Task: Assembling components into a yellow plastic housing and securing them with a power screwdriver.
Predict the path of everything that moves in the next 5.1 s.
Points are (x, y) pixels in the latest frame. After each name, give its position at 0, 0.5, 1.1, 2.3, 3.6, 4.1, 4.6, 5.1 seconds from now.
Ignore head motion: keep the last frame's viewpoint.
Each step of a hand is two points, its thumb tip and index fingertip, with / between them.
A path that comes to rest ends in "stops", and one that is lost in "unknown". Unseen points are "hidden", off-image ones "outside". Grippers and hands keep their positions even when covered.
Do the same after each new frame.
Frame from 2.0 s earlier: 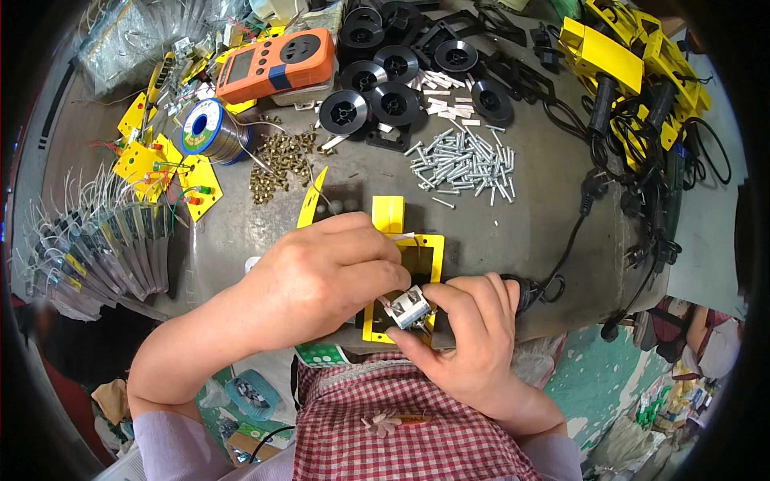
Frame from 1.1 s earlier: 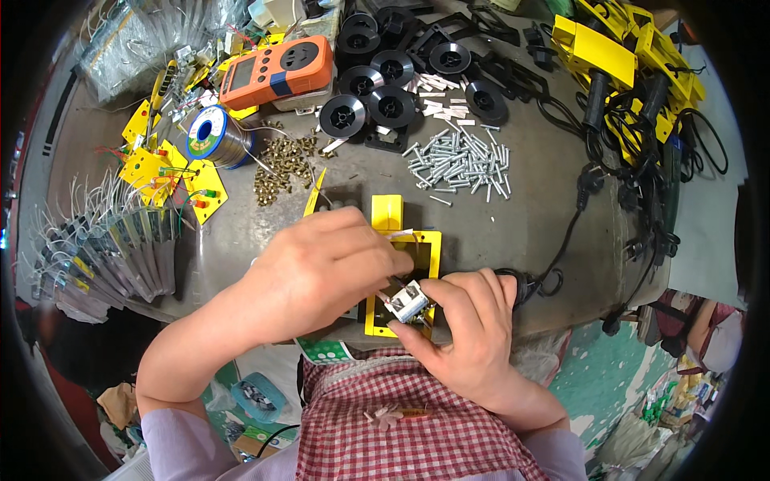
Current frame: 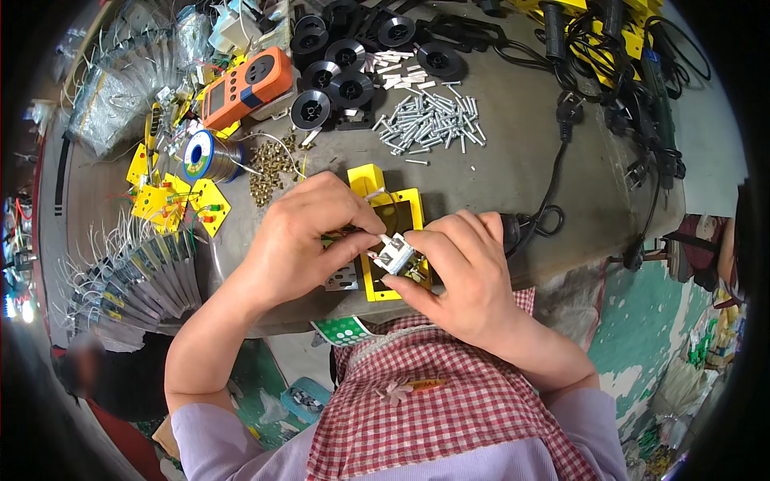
white and metal thermostat switch: (395, 255) (395, 259) (391, 272) (399, 255) (391, 260) (389, 261) (398, 256) (374, 244)
yellow cover plate with red and green lights: (301, 184) (301, 184) (301, 184) (301, 184) (301, 184) (301, 184) (304, 201) (275, 219)
left hand: (365, 242)/(372, 230) (373, 251)/(372, 241) (376, 264)/(375, 259) (370, 255)/(372, 255) (362, 265)/(365, 264) (365, 281)/(372, 274) (272, 218)/(278, 206) (264, 252)/(267, 222)
right hand: (396, 281)/(413, 242) (399, 286)/(412, 246) (401, 293)/(406, 252) (403, 281)/(413, 240) (401, 285)/(407, 250) (401, 286)/(407, 252) (404, 290)/(412, 246) (397, 271)/(381, 219)

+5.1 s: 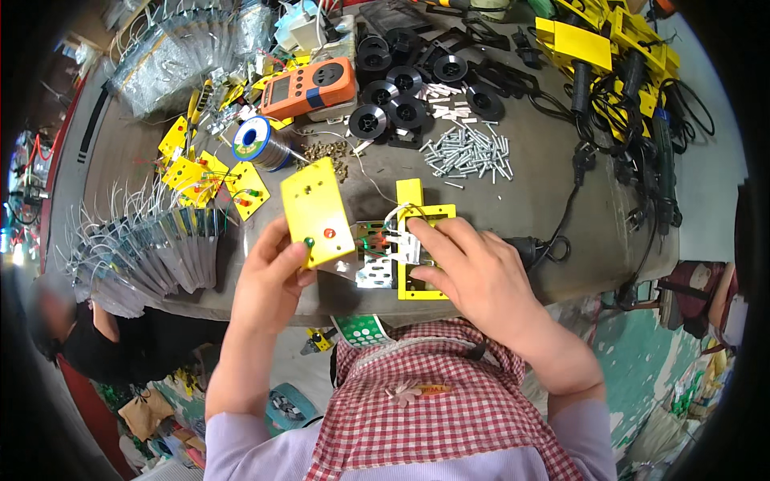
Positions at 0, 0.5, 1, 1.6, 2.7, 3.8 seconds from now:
white and metal thermostat switch: (409, 248) (416, 252) (423, 255) (404, 268) hidden hidden
yellow cover plate with red and green lights: (318, 213) (406, 279) (396, 294) (368, 298) (386, 283) (417, 293)
left hand: (301, 241)/(305, 215) (395, 254)/(379, 247) (418, 260)/(409, 234) (384, 271)/(415, 257) (378, 289)/(401, 257) (401, 289)/(420, 247)
right hand: (424, 276)/(420, 226) (445, 297)/(429, 203) (433, 293)/(443, 262) (409, 321)/(412, 302) (424, 265)/(435, 254) (429, 258)/(442, 239)

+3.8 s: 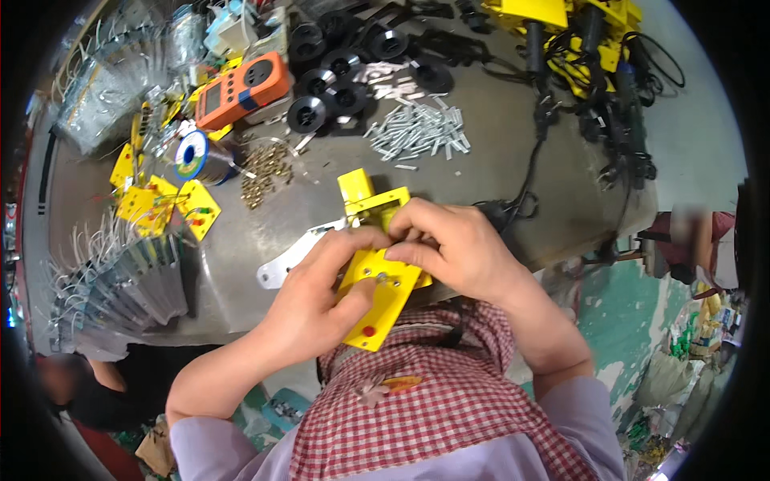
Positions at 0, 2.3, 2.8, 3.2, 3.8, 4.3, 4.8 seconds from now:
yellow cover plate with red and green lights: (378, 295) (398, 315) stops
dark green power screwdriver: (630, 120) (414, 32) (399, 33) (470, 49) (563, 195) (562, 187) (554, 183)
left hand: (363, 289)/(375, 243) (391, 313)/(394, 268) (384, 308)/(386, 266) (384, 310)/(386, 267) (383, 312)/(386, 268) stops
right hand: (386, 253)/(397, 231) (308, 70)/(355, 7) (301, 77)/(343, 19) (382, 53)/outside (585, 263)/(525, 53) (579, 232)/(524, 59) (562, 221)/(504, 61)

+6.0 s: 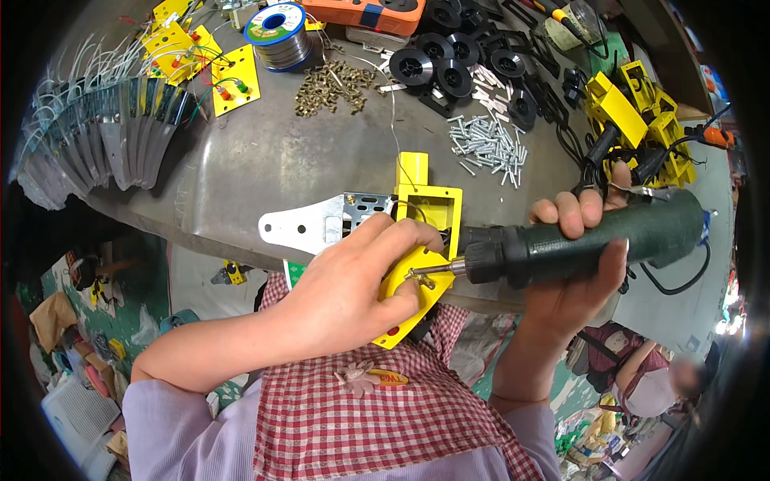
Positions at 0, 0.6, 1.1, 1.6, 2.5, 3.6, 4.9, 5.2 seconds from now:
yellow cover plate with red and green lights: (411, 295) (413, 294) (412, 293) (414, 292) (413, 292) (422, 294) (431, 285) (410, 271)
dark green power screwdriver: (590, 242) (602, 331) (589, 350) (579, 372) (609, 332) (551, 71) (611, 341) (579, 347)
left hand: (404, 291)/(423, 246) (407, 289)/(429, 242) (410, 285)/(429, 242) (412, 285)/(432, 243) (413, 283)/(434, 243) (418, 293)/(438, 245) (434, 326)/(475, 268) (385, 313)/(448, 256)
right hand: (626, 249)/(618, 163) (599, 427)/(692, 270) (550, 448)/(684, 319) (496, 453)/(661, 361) (554, 423)/(699, 241) (475, 36)/(522, 11) (620, 418)/(692, 303) (584, 407)/(645, 303)

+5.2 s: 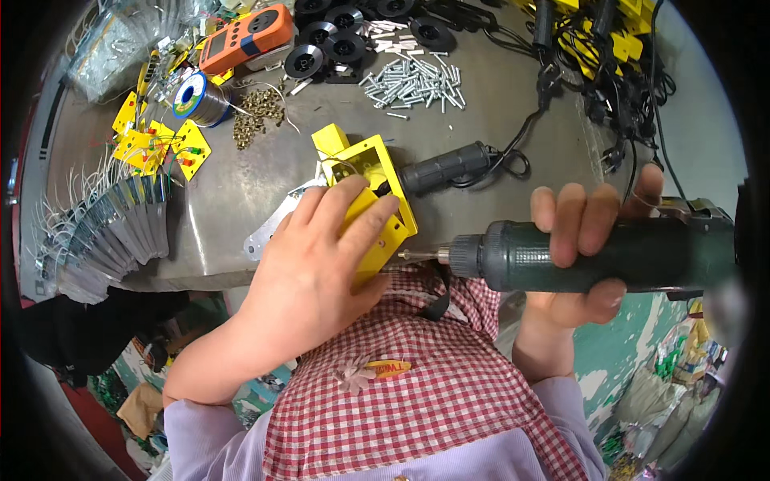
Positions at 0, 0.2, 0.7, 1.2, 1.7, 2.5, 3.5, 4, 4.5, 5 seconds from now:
white and metal thermostat switch: hidden hidden hidden hidden hidden hidden (397, 194) (369, 179) (359, 193) (351, 205)
yellow cover plate with red and green lights: (372, 237) (373, 241) (377, 240) (380, 236) (379, 234) (358, 244) (413, 195) (389, 165) (363, 203) (324, 226)
dark green power screwdriver: (596, 256) (580, 258) (566, 297) (569, 272) (597, 205) (646, 125) stops
left hand: (371, 288)/(399, 207) (365, 282)/(398, 201) (366, 281)/(402, 202) (375, 277)/(397, 201) (371, 276)/(389, 195) (328, 253)/(316, 258) (371, 248)/(361, 204) (401, 273)/(416, 240) (385, 264)/(353, 222) (317, 256)/(289, 248)
right hand: (615, 344)/(654, 158) (601, 340)/(638, 157) (534, 407)/(646, 229) (528, 372)/(617, 201) (632, 240)/(615, 97) (563, 152)/(564, 123) (427, 277)/(412, 104) (347, 190)/(379, 73) (375, 227)/(349, 106) (409, 206)/(405, 187)

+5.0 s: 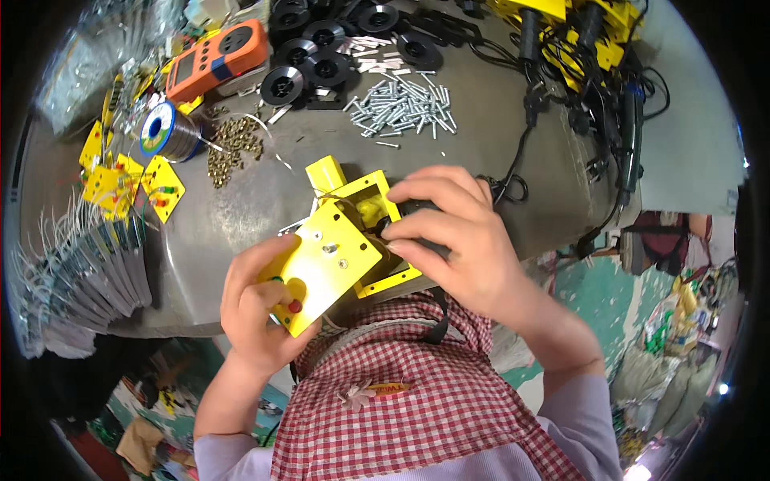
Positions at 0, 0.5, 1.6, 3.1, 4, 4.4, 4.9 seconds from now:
yellow housing with metal plate and black handle: (367, 219) (370, 235) (361, 211) (356, 220) (356, 223) (366, 227) (367, 222)
yellow cover plate with red and green lights: (318, 268) (311, 263) (374, 278) (388, 254) (393, 220) (386, 231) (377, 233)
left hand: (314, 299)/(286, 297) (284, 297)/(290, 242) (360, 343)/(337, 314) (391, 337)/(334, 275) (381, 311)/(386, 298) (367, 319)/(341, 248) (376, 296)/(356, 243)
right hand: (407, 242)/(402, 223) (379, 219)/(374, 215) (384, 200)/(342, 165) (436, 313)/(415, 244) (453, 263)/(385, 189) (429, 279)/(374, 205) (410, 264)/(378, 188)

